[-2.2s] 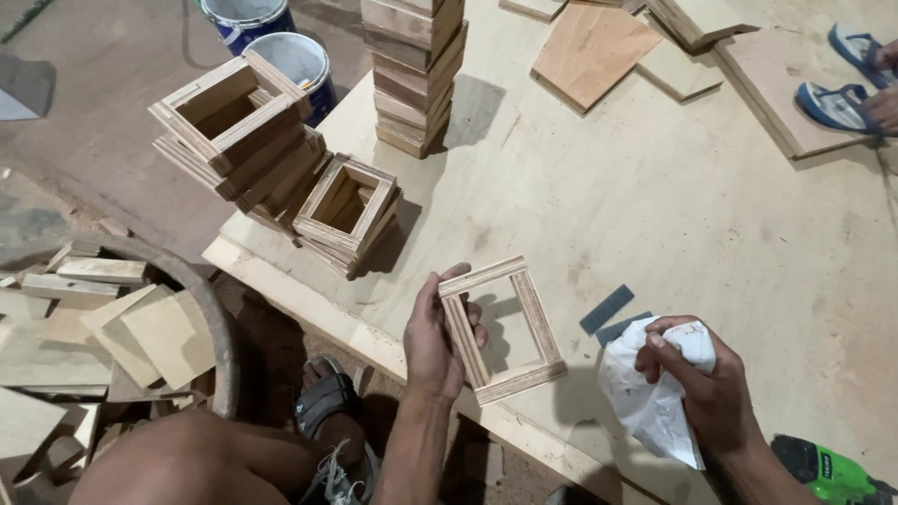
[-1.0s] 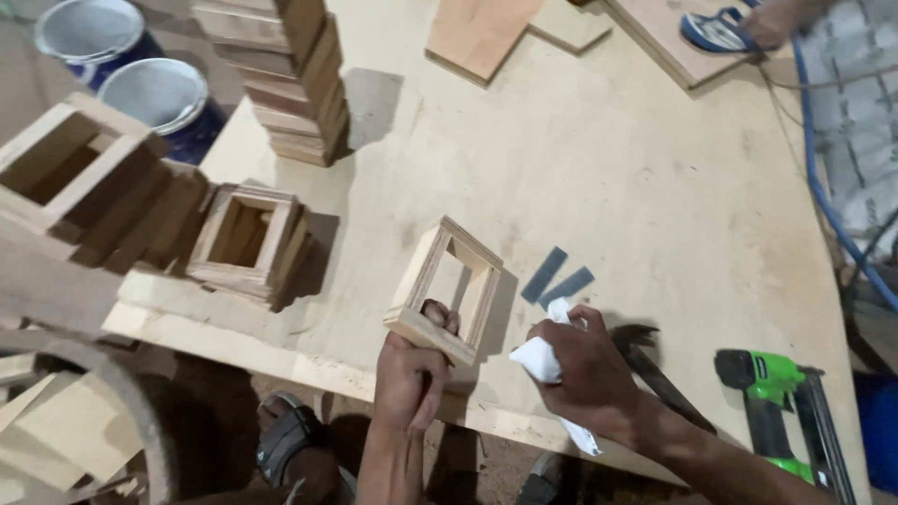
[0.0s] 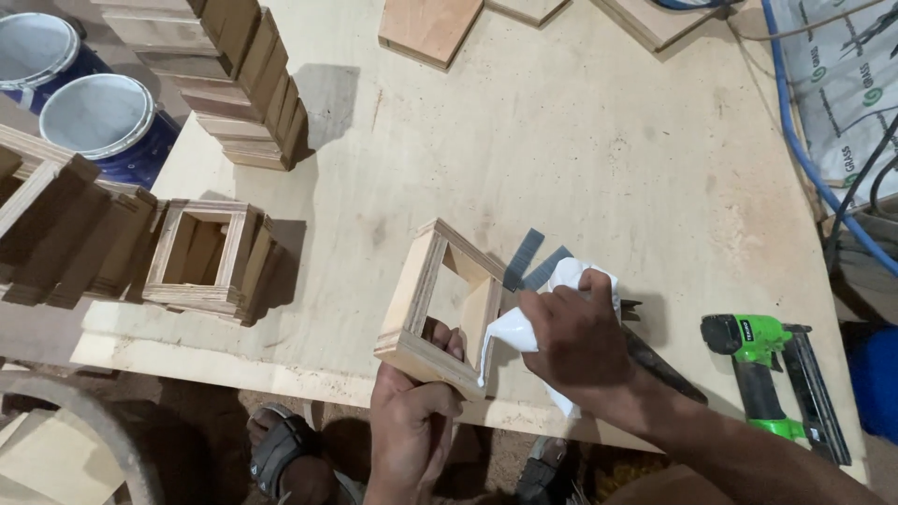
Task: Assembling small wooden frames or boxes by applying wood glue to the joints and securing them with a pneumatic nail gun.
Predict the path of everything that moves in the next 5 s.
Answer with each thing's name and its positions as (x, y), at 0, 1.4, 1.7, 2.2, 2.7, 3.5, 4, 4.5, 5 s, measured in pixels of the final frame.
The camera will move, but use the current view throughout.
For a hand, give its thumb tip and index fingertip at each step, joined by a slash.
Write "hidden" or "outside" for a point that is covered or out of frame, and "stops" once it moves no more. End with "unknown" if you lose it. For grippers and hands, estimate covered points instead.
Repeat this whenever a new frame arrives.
small rectangular plywood frame: (439, 309) (413, 349) (418, 357) (425, 376) (430, 357) (465, 397) (478, 360) (484, 267) (411, 301)
white plastic glue bag: (550, 325) (545, 353) (556, 328) (572, 311) (562, 300) (580, 292) (600, 286) (587, 370) (605, 371)
left hand: (459, 408)/(444, 338) (336, 313)/(370, 324) (340, 318)/(385, 332) (376, 302)/(414, 335) (418, 252)/(429, 296) (468, 311)/(487, 350) (464, 307)/(489, 338) (489, 357)/(481, 306) (473, 357)/(484, 328)
right hand: (541, 333)/(536, 318) (539, 387)/(524, 354) (537, 345)/(528, 330) (526, 321)/(551, 328) (522, 347)/(531, 330) (544, 323)/(540, 311) (552, 304)/(575, 309) (543, 375)/(541, 333) (583, 408)/(593, 373)

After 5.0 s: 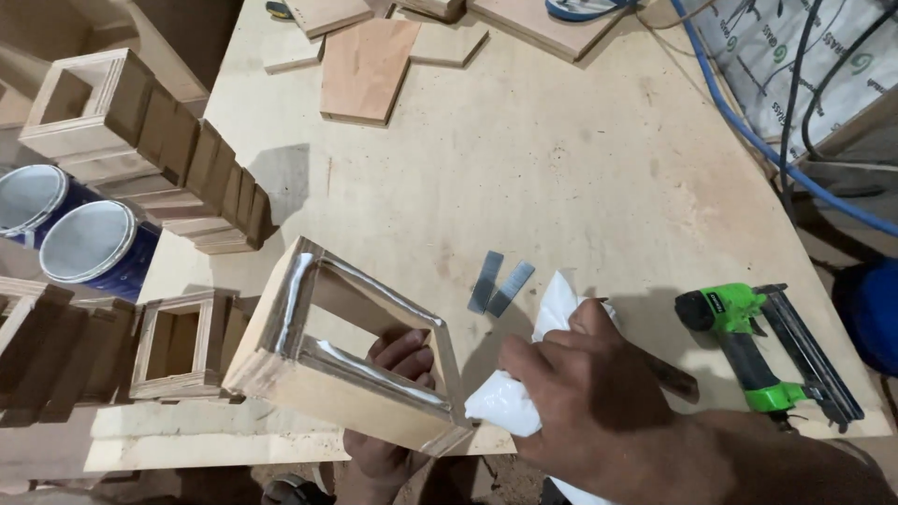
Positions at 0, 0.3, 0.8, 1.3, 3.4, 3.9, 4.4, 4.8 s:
small rectangular plywood frame: (351, 348) (355, 349) (358, 378) (360, 285) (385, 366) stops
white plastic glue bag: (536, 376) (531, 363) (529, 356) (593, 251) hidden hidden hidden (624, 250)
bunch of pale plywood panels: hidden hidden hidden hidden outside outside outside (186, 460)
left hand: (421, 387)/(426, 358) (428, 399)/(418, 352) (418, 421)/(406, 364) (344, 324)/(339, 299) outside outside outside (180, 459)/(202, 417)
right hand: (526, 415)/(520, 380) (527, 404)/(502, 364) (511, 370)/(499, 353) (554, 224)/(587, 211) unknown

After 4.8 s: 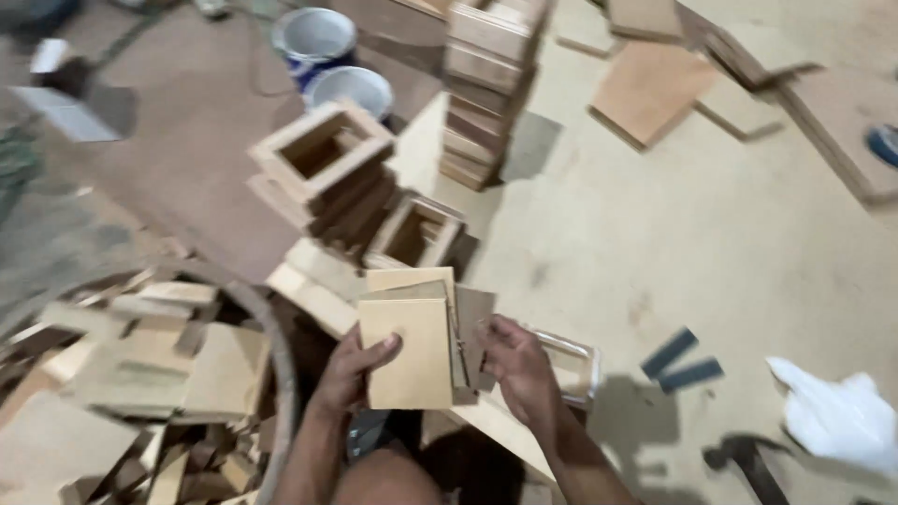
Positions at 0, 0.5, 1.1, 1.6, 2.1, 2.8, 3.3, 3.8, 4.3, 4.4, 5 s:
thin reddish plywood panel: (474, 337) (623, 352) (640, 382) (660, 392) (735, 393) (739, 419) (613, 367) (572, 367) stops
bunch of pale plywood panels: (407, 348) (451, 340) (450, 323) stops
left hand: (392, 341)/(405, 312) (457, 328)/(428, 310) (578, 392)/(599, 329) (668, 340)/(666, 312) (728, 440)/(710, 266) (667, 299)/(694, 352) (557, 407)/(601, 325) (538, 403)/(561, 334) (537, 399)/(562, 337) (543, 407)/(572, 333) (564, 415)/(574, 346)
right hand: (479, 335)/(473, 319) (643, 364)/(634, 341) (691, 420)/(649, 421) (692, 404)/(711, 389) (744, 430)/(819, 377) (821, 442)/(865, 392) (621, 452)/(639, 334) (593, 419)/(586, 339) (593, 418)/(586, 341) (590, 420)/(588, 339) (694, 433)/(683, 370)

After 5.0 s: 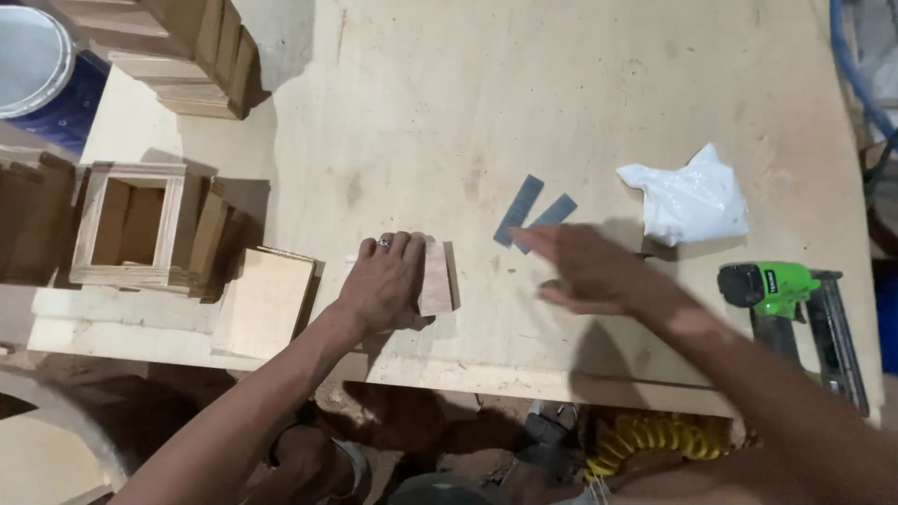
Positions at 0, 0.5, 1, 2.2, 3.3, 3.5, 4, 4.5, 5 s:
green and black pneumatic nail gun: (791, 323) (791, 323) (779, 323) (737, 221) (455, 226) (451, 220) (465, 277) (444, 285) (446, 291)
right hand: (541, 293)/(513, 233) (778, 321)/(805, 275) (759, 343)/(797, 360) (791, 266)/(779, 218) (497, 268)/(495, 249) (495, 269)/(498, 256) (520, 314)/(530, 308) (511, 317)/(520, 305) (504, 324)/(507, 312)

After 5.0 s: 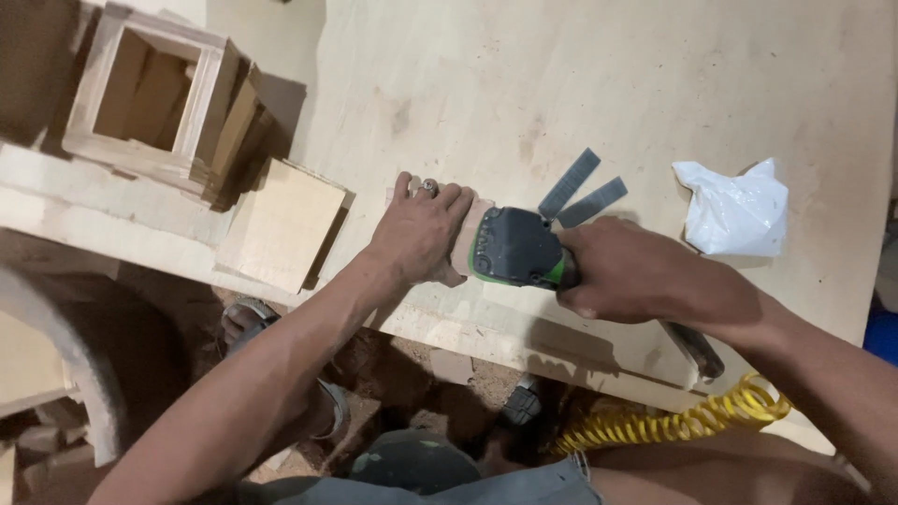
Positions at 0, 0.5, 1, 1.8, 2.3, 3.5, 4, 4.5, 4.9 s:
green and black pneumatic nail gun: (523, 251) (624, 237) (716, 228) (617, 218) (593, 226) (533, 218) (640, 183) (682, 178) (709, 184)
thin reddish plywood panel: (452, 236) (466, 233) (439, 232) (431, 228) (440, 228) (432, 228) (436, 229) (440, 144) (466, 264)
left hand: (459, 277)/(468, 202) (475, 296)/(493, 183) (501, 289)/(507, 276) (503, 260)/(461, 196) (443, 217)/(397, 173) (430, 230)/(395, 177) (418, 278)/(438, 168) (468, 225)/(409, 84) (447, 317)/(499, 231)
right hand: (568, 298)/(566, 286) (649, 299)/(633, 275) (701, 286)/(697, 253) (620, 266)/(622, 240) (602, 266)/(607, 255) (548, 271)/(559, 262) (642, 225)/(630, 221) (675, 227)/(678, 193) (689, 228)/(695, 209)

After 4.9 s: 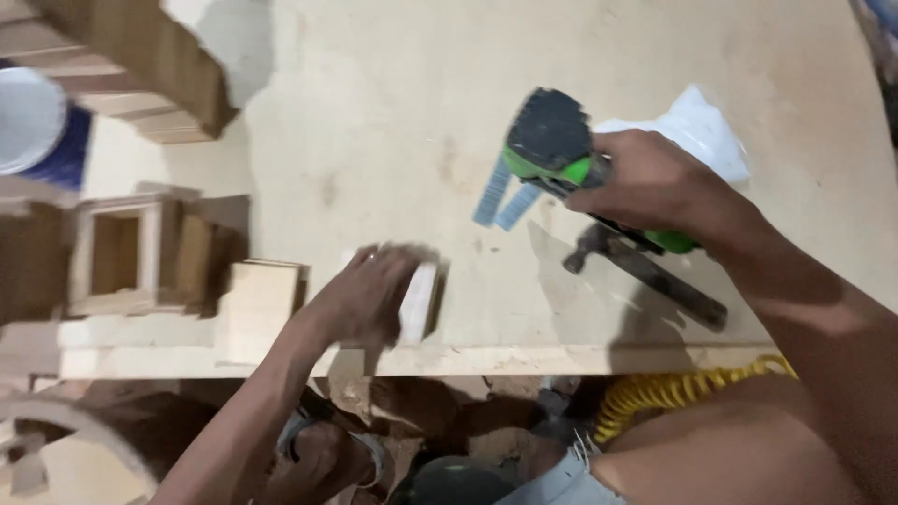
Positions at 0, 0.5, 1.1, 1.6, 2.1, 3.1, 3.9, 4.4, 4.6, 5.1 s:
green and black pneumatic nail gun: (564, 154) (540, 205) (532, 252) (452, 280) (455, 273) (446, 315) (449, 290) (443, 300) (450, 305) (519, 228)
thin reddish plywood panel: (400, 297) (393, 312) (401, 311) (401, 315) (403, 313) (402, 313) (404, 313) (399, 310) (401, 312) (379, 257)
left hand: (397, 350)/(423, 258) (406, 367)/(417, 281) (419, 363)/(422, 270) (431, 363)/(421, 278) (433, 363)/(423, 275) (430, 362)/(420, 275) (431, 362)/(420, 279) (431, 361)/(421, 275) (431, 362)/(421, 274) (372, 244)/(344, 239)
right hand: (553, 202)/(572, 178) (550, 242)/(560, 196) (560, 291)/(561, 282) (489, 323)/(504, 313) (491, 312)/(503, 302) (481, 352)/(494, 344) (488, 333)/(503, 322) (483, 340)/(497, 332) (484, 341)/(494, 330) (505, 284)/(541, 260)

